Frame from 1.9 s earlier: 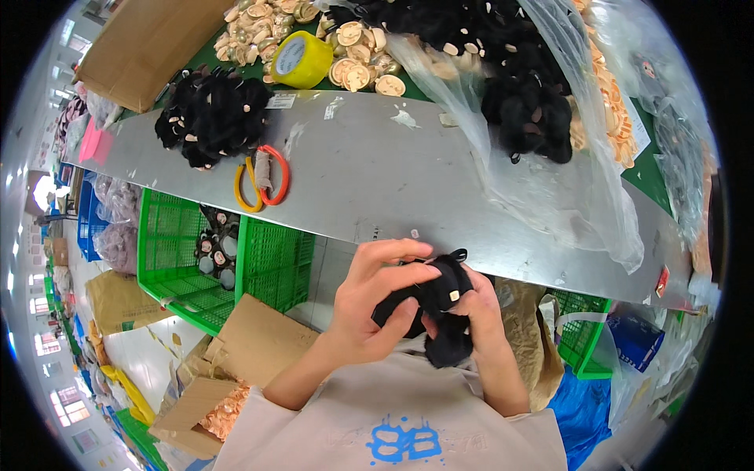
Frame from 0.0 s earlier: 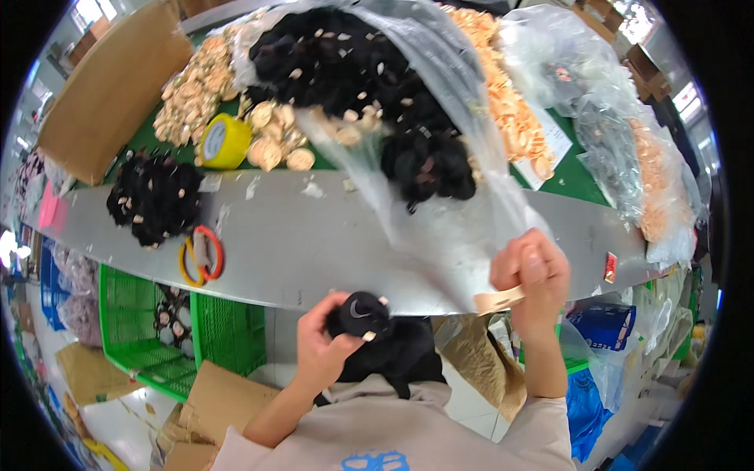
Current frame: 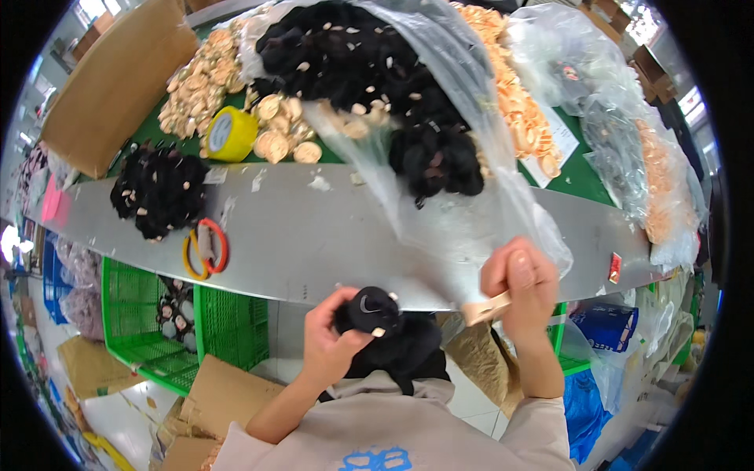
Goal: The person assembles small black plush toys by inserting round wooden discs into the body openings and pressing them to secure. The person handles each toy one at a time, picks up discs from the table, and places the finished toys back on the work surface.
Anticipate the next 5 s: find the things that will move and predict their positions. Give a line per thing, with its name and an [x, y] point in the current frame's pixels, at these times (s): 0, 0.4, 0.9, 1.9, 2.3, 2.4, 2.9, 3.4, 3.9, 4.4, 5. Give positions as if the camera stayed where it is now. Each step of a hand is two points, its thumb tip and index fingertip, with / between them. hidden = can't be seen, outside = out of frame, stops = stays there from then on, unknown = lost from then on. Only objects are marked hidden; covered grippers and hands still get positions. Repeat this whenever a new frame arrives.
black plush toy: [370, 313] [390, 361] [378, 358] [342, 309] [349, 319] [350, 316] [356, 310] [359, 294] [180, 203] [166, 202] [163, 214]
cream slotted disc: [487, 309] [387, 356] [378, 351] [355, 310] [369, 318] [370, 315] [370, 316] hidden hidden hidden hidden
left hand: [366, 328]/[367, 305] [379, 352]/[386, 329] [381, 357]/[375, 333] [340, 314]/[333, 304] [343, 321]/[334, 321] [347, 320]/[334, 318] [363, 314]/[353, 311] [357, 293]/[345, 293] [160, 201]/[151, 203] [190, 195]/[168, 172] [221, 241]/[199, 216]
right hand: [519, 247]/[499, 273] [348, 321]/[358, 310] [348, 322]/[361, 306] [343, 306]/[367, 308] [349, 321]/[389, 327] [352, 317]/[388, 326] [377, 301]/[366, 288] [370, 286]/[379, 258] [410, 272]/[405, 261] [333, 175]/[337, 172] [299, 143]/[310, 140]

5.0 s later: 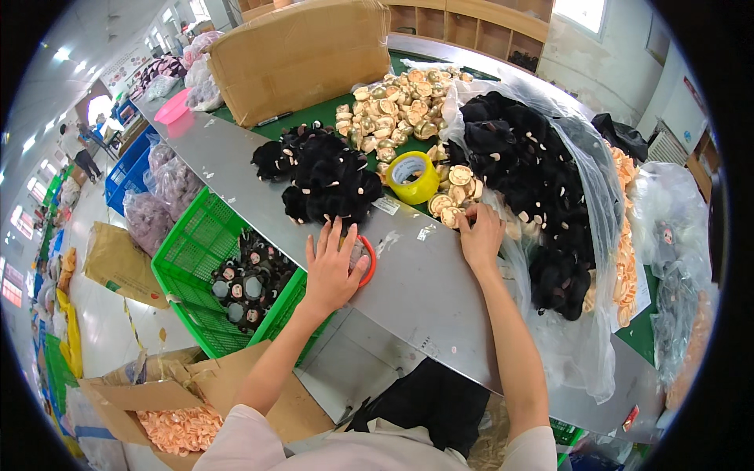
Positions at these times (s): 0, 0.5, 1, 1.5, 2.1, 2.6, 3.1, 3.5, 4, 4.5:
gold domed disc: hidden [450, 211] [475, 247] [492, 301] [509, 384] [496, 379] [487, 368] hidden hidden hidden
black plush toy with brown horns: [551, 280] [551, 280] [551, 280] [553, 287] [474, 371] [453, 365] [442, 359] [413, 359] [389, 383] [381, 371]
left hand: [363, 259]/[353, 227] [421, 323]/[421, 293] [426, 341]/[433, 318] [442, 352]/[450, 331] [475, 373]/[484, 342] [447, 361]/[452, 347] [445, 361]/[442, 339] [396, 359]/[412, 336] [379, 393]/[392, 381] [364, 396]/[381, 361]
right hand: [463, 215]/[472, 217] [444, 217]/[454, 211] [492, 233]/[486, 237] [549, 304]/[559, 301] [491, 378]/[495, 380] [474, 375]/[479, 373] [473, 362]/[475, 366] [435, 370]/[446, 361] [402, 365]/[415, 365] [398, 358]/[407, 366]

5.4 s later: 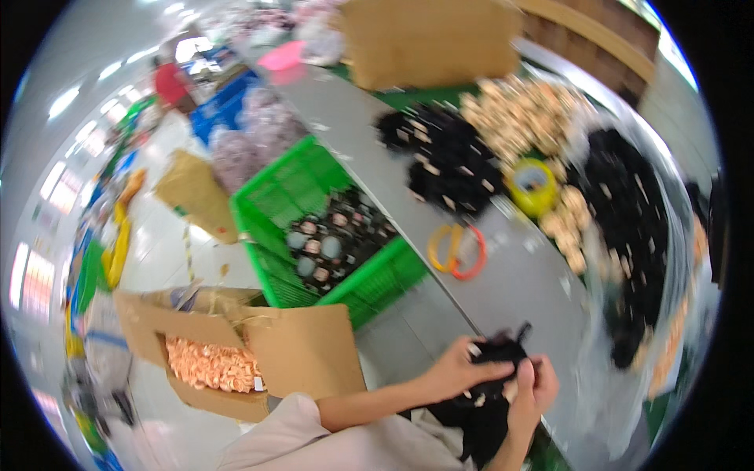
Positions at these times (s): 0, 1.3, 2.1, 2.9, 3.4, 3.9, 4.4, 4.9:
left hand: [508, 369]/[496, 356] [495, 359]/[498, 369] [507, 363]/[510, 355] [512, 365]/[514, 365] [509, 368]/[510, 366] [508, 370]/[512, 363] [507, 370]/[511, 363] [505, 372]/[511, 357]
right hand: [523, 363]/[519, 371] [551, 433]/[543, 409] [569, 468]/[560, 430] outside/[547, 439] outside/[543, 442] outside/[538, 446] outside/[532, 450] outside/[534, 449]

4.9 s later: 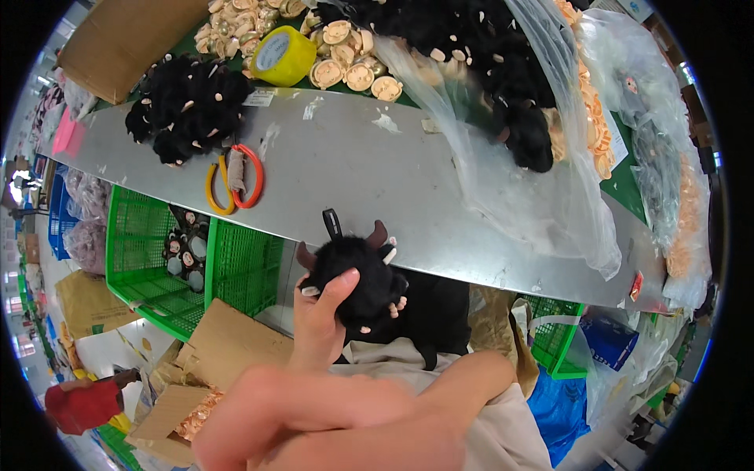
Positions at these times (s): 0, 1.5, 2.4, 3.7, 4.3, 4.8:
gold domed disc: hidden [437, 294] [433, 303] [441, 295] [422, 292] [424, 301]
black plush toy with brown horns: [356, 281] [371, 291] [367, 291] [381, 303] [381, 309] [385, 309]
left hand: [353, 278]/[366, 247] [372, 280]/[382, 263] [387, 296]/[387, 279] [367, 286]/[377, 281] [370, 314]/[392, 294] [397, 349]/[403, 320]
right hand: outside [425, 284]/[416, 263] [415, 296]/[415, 275] [399, 312]/[417, 272] [390, 306]/[402, 269] [429, 319]/[410, 276]

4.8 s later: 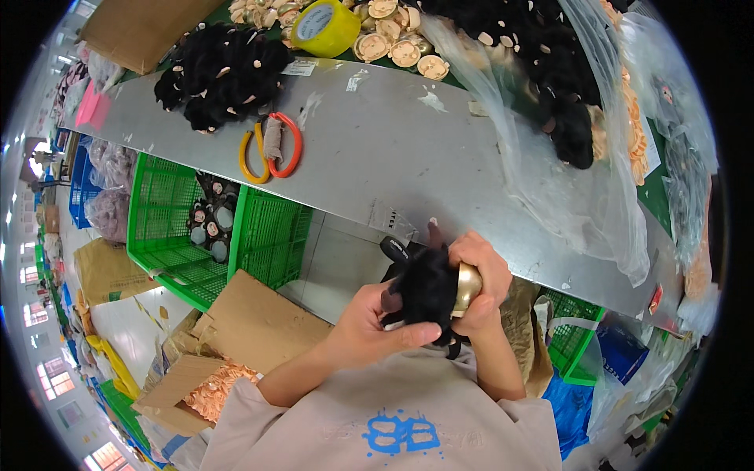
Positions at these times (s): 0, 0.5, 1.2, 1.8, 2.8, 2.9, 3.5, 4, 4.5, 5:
gold domed disc: [465, 287] [467, 284] [459, 266] [467, 311] [451, 323] [444, 325] hidden hidden hidden hidden
black plush toy with brown horns: [424, 292] [428, 283] [432, 267] [453, 292] [446, 303] [444, 305] [460, 350] [477, 286] [445, 282] [456, 306]
left hand: [432, 334]/[440, 305] [432, 291]/[435, 273] [438, 279]/[431, 260] [451, 307]/[453, 280] [438, 317]/[444, 292] [439, 313]/[447, 290] [447, 357]/[454, 323] [469, 292]/[456, 279] [464, 293]/[417, 289] [455, 322]/[462, 309]
right hand: [471, 305]/[450, 260] [446, 298]/[467, 247] [448, 262]/[470, 228] [476, 340]/[450, 271] [443, 352]/[442, 292] [431, 352]/[445, 302] [441, 361]/[470, 357] [473, 292]/[495, 288] [438, 310]/[466, 298] [446, 320]/[469, 301]

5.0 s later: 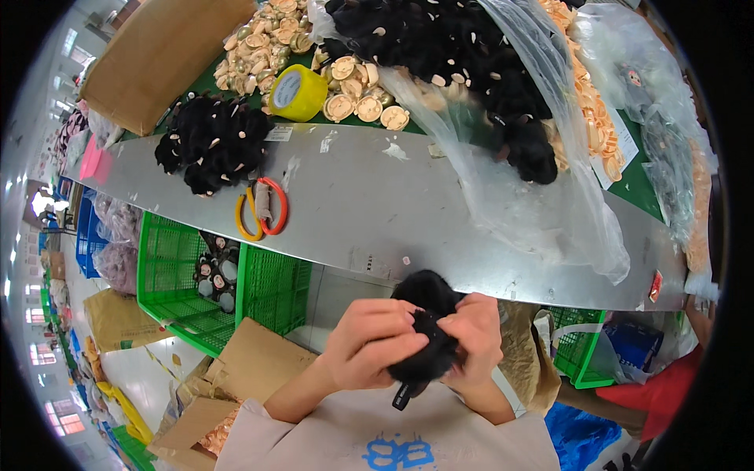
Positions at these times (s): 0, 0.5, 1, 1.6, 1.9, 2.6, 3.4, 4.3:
black plush toy with brown horns: [424, 330] [412, 346] [420, 330] [457, 311] [442, 324] [450, 343] [431, 288] [436, 290]
cream slotted disc: hidden hidden hidden hidden hidden hidden [609, 167] [517, 296]
left hand: [426, 343]/[424, 331] [407, 333]/[416, 335] [426, 328]/[410, 306] [438, 322]/[428, 313] [434, 310]/[425, 316] [422, 340]/[462, 319] [420, 305]/[410, 273] [439, 304]/[434, 276]
right hand: [419, 343]/[435, 324] [413, 341]/[415, 313] [426, 333]/[428, 313] [463, 325]/[478, 267] [449, 312]/[455, 264] [463, 302]/[432, 307] [604, 176]/[618, 164] [555, 282]/[535, 263]

